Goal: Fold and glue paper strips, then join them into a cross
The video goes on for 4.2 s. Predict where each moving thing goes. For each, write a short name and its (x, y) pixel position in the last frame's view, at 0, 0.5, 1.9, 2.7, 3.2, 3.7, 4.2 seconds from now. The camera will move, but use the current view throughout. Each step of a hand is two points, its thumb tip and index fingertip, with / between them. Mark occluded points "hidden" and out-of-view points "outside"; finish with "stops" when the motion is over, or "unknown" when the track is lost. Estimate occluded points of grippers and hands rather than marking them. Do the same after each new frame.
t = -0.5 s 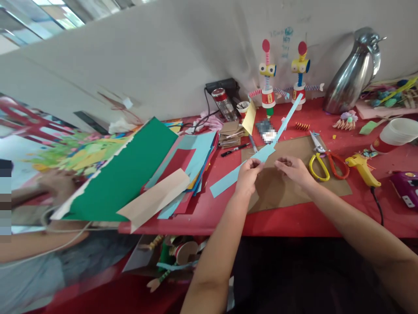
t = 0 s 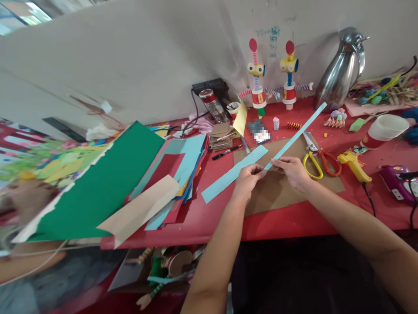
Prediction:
narrow folded light blue paper strip: (295, 137) (292, 143) (270, 146) (304, 139) (296, 141) (272, 143) (268, 144)
left hand: (269, 171)/(264, 172) (260, 170)/(259, 170) (251, 163)/(252, 166) (265, 163)/(267, 166) (247, 160)/(254, 158) (224, 164)/(225, 161) (246, 178)/(252, 171)
right hand: (268, 160)/(274, 166) (284, 145)/(288, 151) (317, 123)/(318, 133) (283, 145)/(287, 152) (291, 137)/(297, 146) (298, 134)/(302, 142) (296, 138)/(297, 142)

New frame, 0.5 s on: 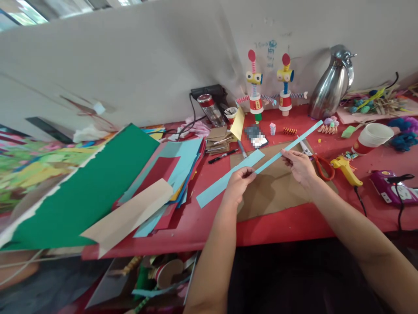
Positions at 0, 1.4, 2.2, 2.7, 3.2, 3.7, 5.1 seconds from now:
narrow folded light blue paper strip: (287, 148) (266, 150) (297, 145) (290, 147) (267, 148) (263, 150) (256, 159)
wide light blue paper strip: (230, 178) (230, 178) (230, 178) (230, 178) (230, 178) (237, 183) (248, 187)
left hand: (256, 174)/(256, 174) (248, 167)/(249, 171) (261, 168)/(263, 170) (243, 165)/(250, 163) (220, 168)/(222, 166) (242, 183)/(248, 175) (262, 183)/(264, 178)
right hand: (279, 150)/(283, 156) (310, 130)/(312, 139) (279, 150)/(282, 157) (286, 143)/(292, 151) (293, 140)/(297, 147) (291, 143)/(292, 148) (275, 185)/(273, 178)

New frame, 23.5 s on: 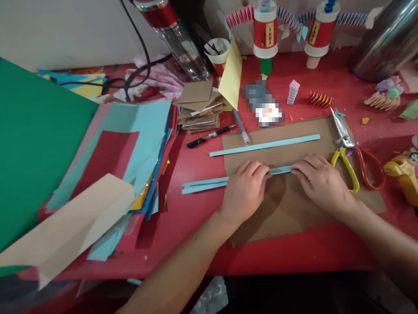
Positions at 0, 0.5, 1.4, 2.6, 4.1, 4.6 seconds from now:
wide light blue paper strip: (246, 178) (242, 175) (243, 174) (241, 181) (256, 177) (254, 178)
left hand: (265, 174)/(267, 177) (263, 171)/(263, 175) (269, 171)/(273, 173) (263, 177)/(280, 167) (257, 181)/(263, 176) (247, 187)/(255, 179)
right hand: (295, 169)/(290, 174) (293, 164)/(294, 170) (297, 169)/(292, 174) (307, 167)/(295, 167) (283, 180)/(278, 171) (275, 188)/(268, 173)

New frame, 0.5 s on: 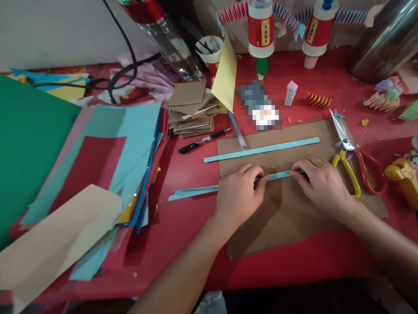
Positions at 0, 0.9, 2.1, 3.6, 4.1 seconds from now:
wide light blue paper strip: (239, 182) (240, 181) (238, 188) (254, 184) (252, 185)
left hand: (261, 177)/(261, 181) (267, 177)/(271, 179) (261, 183)/(279, 172) (255, 188)/(261, 182) (244, 195)/(253, 186)
right hand: (292, 169)/(293, 176) (297, 175)/(291, 179) (307, 172)/(294, 172) (282, 186)/(277, 176) (274, 194)/(266, 178)

